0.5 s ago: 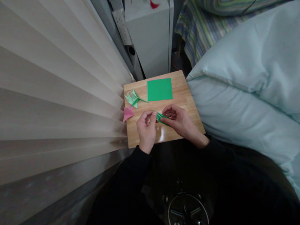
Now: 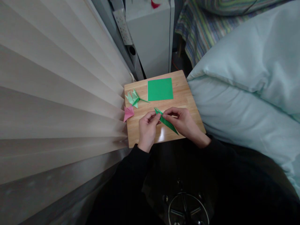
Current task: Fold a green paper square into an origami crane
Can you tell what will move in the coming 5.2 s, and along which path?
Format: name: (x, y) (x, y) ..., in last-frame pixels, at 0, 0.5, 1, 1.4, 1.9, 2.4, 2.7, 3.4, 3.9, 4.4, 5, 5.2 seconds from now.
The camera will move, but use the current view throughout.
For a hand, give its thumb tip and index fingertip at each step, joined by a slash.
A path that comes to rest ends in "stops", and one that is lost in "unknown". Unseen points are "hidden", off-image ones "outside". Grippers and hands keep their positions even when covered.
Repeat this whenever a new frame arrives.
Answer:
partly folded green origami crane: (166, 121) (167, 124) (167, 123) (167, 123) (166, 121) (167, 122) (167, 120) (168, 116) (163, 120) (159, 132) (160, 112) (160, 112)
left hand: (162, 113)/(161, 114) (164, 115)/(162, 115) (165, 116)/(161, 115) (163, 116)/(159, 114) (166, 115)/(164, 119) (169, 115)/(168, 121) (170, 116)/(166, 122) (166, 116)/(164, 113) (164, 115)/(164, 116) (167, 124)/(160, 119) (165, 115)/(162, 111) (163, 115)/(161, 114)
right hand: (162, 116)/(163, 118) (163, 116)/(167, 116) (166, 117)/(165, 117) (164, 118)/(164, 119) (165, 115)/(166, 117) (167, 113)/(170, 115) (174, 104)/(174, 110) (166, 111)/(169, 112) (163, 114)/(166, 114) (166, 129)/(167, 126) (165, 114)/(169, 116) (164, 117)/(167, 111)

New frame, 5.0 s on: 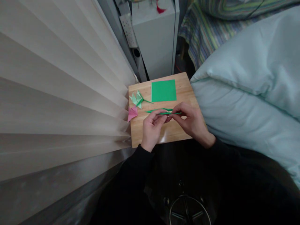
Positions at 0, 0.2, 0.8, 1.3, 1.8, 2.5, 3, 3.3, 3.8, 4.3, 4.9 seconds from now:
partly folded green origami crane: (164, 112) (164, 112) (162, 113) (162, 113) (165, 118) (169, 123) (167, 125) (166, 124) stops
left hand: (169, 116)/(166, 111) (168, 115)/(165, 115) (169, 116)/(165, 118) (170, 116)/(164, 119) (155, 111)/(151, 106) (173, 120)/(169, 117) (172, 124)/(169, 119) (168, 126)/(170, 122) (171, 125)/(169, 122) (171, 126)/(169, 123) (174, 122)/(167, 115)
right hand: (169, 115)/(173, 116) (169, 117)/(171, 112) (168, 119)/(173, 119) (167, 119)/(175, 121) (171, 117)/(179, 110) (170, 117)/(179, 109) (170, 121)/(174, 114) (171, 124)/(173, 120) (169, 123)/(174, 121) (170, 124)/(176, 121) (166, 119)/(171, 118)

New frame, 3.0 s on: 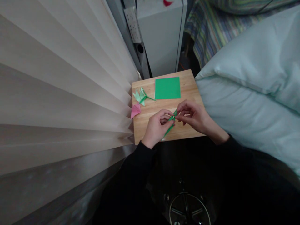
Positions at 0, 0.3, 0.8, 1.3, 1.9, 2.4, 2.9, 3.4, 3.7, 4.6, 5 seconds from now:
partly folded green origami crane: (171, 123) (170, 122) (170, 121) (170, 121) (171, 120) (172, 125) (177, 122) (177, 123) (177, 124) stops
left hand: (176, 122)/(173, 117) (172, 124)/(174, 120) (175, 123)/(173, 120) (175, 123)/(173, 120) (178, 120)/(171, 113) (175, 117)/(174, 116) (175, 115)/(172, 115) (175, 114)/(171, 115) (173, 111)/(171, 115) (174, 112)/(170, 113) (174, 114)/(170, 114)
right hand: (174, 119)/(179, 111) (175, 121)/(177, 118) (174, 121)/(178, 119) (175, 121)/(180, 119) (171, 116)/(175, 116) (171, 118)/(175, 121) (173, 117)/(175, 119) stops

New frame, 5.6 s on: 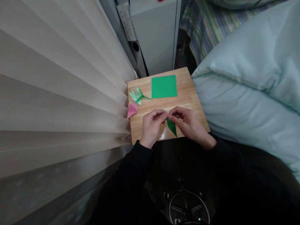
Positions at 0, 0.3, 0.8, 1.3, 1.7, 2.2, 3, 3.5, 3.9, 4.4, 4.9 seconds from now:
partly folded green origami crane: (171, 124) (171, 124) (165, 123) (167, 124) (167, 123) (167, 123) (168, 124) (165, 120) (166, 115) (171, 121) (171, 121)
left hand: (170, 113)/(166, 113) (169, 112)/(166, 113) (164, 108)/(162, 112) (167, 112)/(162, 111) (167, 112)/(164, 114) (166, 112)/(163, 114) (166, 113)/(163, 116) (157, 108)/(156, 112) (171, 116)/(166, 118) (172, 120)/(170, 121) (173, 119)/(170, 120)
right hand: (168, 116)/(169, 120) (167, 116)/(169, 120) (164, 120)/(166, 122) (166, 119)/(167, 123) (165, 119)/(167, 124) (165, 119)/(167, 123) (166, 124)/(168, 128) (167, 123)/(169, 127) (170, 123)/(170, 125) (168, 125)/(173, 128) (168, 124)/(173, 128)

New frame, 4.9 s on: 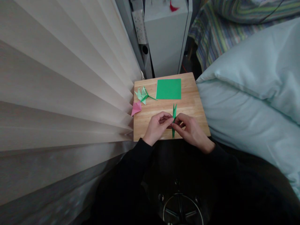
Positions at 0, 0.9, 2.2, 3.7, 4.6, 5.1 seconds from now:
partly folded green origami crane: (174, 121) (173, 119) (172, 120) (169, 116) stops
left hand: (176, 119)/(173, 120) (173, 118)/(171, 118) (171, 121)/(171, 122) (170, 113)/(167, 117) (171, 120)/(168, 120) (172, 116)/(169, 119)
right hand: (171, 124)/(175, 128) (172, 118)/(176, 121) (174, 120)/(173, 123) (174, 120)/(173, 120) (173, 121)/(170, 123) (172, 121)/(170, 124)

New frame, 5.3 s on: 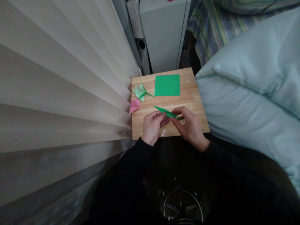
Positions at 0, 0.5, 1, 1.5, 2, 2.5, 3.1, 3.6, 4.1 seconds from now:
left hand: (168, 112)/(167, 115) (168, 112)/(165, 114) (176, 124)/(172, 114) (174, 118)/(172, 116) (174, 116)/(172, 117) (173, 115)/(170, 115) (173, 114)/(169, 115) (175, 116)/(171, 114) (180, 121)/(176, 121)
right hand: (170, 118)/(171, 115) (170, 117)/(177, 114) (175, 113)/(184, 107) (171, 117)/(178, 112) (171, 119)/(177, 115) (171, 120)/(175, 119) (168, 119)/(176, 117) (172, 113)/(174, 113) (178, 108)/(180, 114)

